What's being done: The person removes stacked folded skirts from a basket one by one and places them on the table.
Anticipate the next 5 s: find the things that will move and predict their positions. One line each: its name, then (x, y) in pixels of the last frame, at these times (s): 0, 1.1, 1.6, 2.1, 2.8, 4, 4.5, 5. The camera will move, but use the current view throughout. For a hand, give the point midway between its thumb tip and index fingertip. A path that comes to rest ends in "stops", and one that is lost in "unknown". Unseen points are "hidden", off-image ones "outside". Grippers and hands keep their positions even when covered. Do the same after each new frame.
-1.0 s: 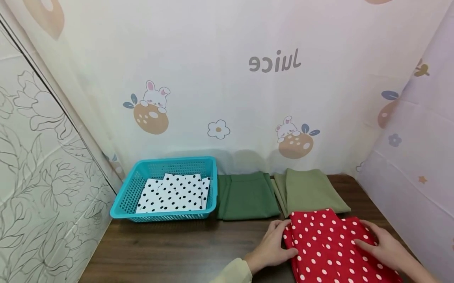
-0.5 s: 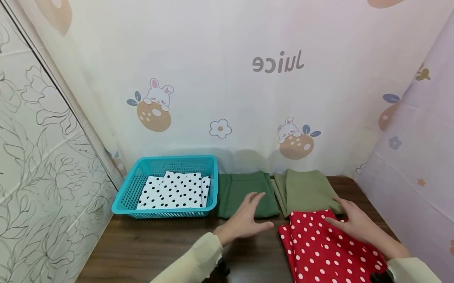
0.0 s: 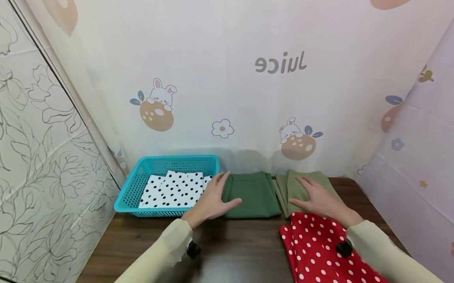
left hand: (243, 186) (186, 180) (170, 171) (158, 177) (163, 182) (174, 193) (175, 201) (177, 195)
right hand: (300, 189) (230, 170) (198, 168) (194, 185) (200, 190) (192, 192) (195, 191) (198, 187)

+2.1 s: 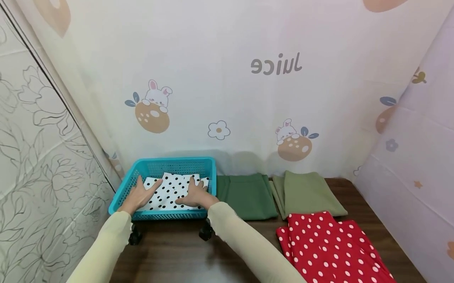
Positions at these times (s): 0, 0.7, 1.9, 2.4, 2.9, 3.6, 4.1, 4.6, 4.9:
white skirt with black polka dots: (173, 193) (174, 192) (174, 193) (175, 193) (175, 192) (175, 188) (176, 186) (179, 183) (185, 182)
left hand: (154, 179) (159, 184) (170, 195) (171, 203) (173, 197) (170, 187) (170, 184) (173, 179) (179, 179)
right hand: (190, 187) (197, 192) (188, 194) (191, 193) (194, 189) (196, 184) (198, 181) (203, 178) (210, 178)

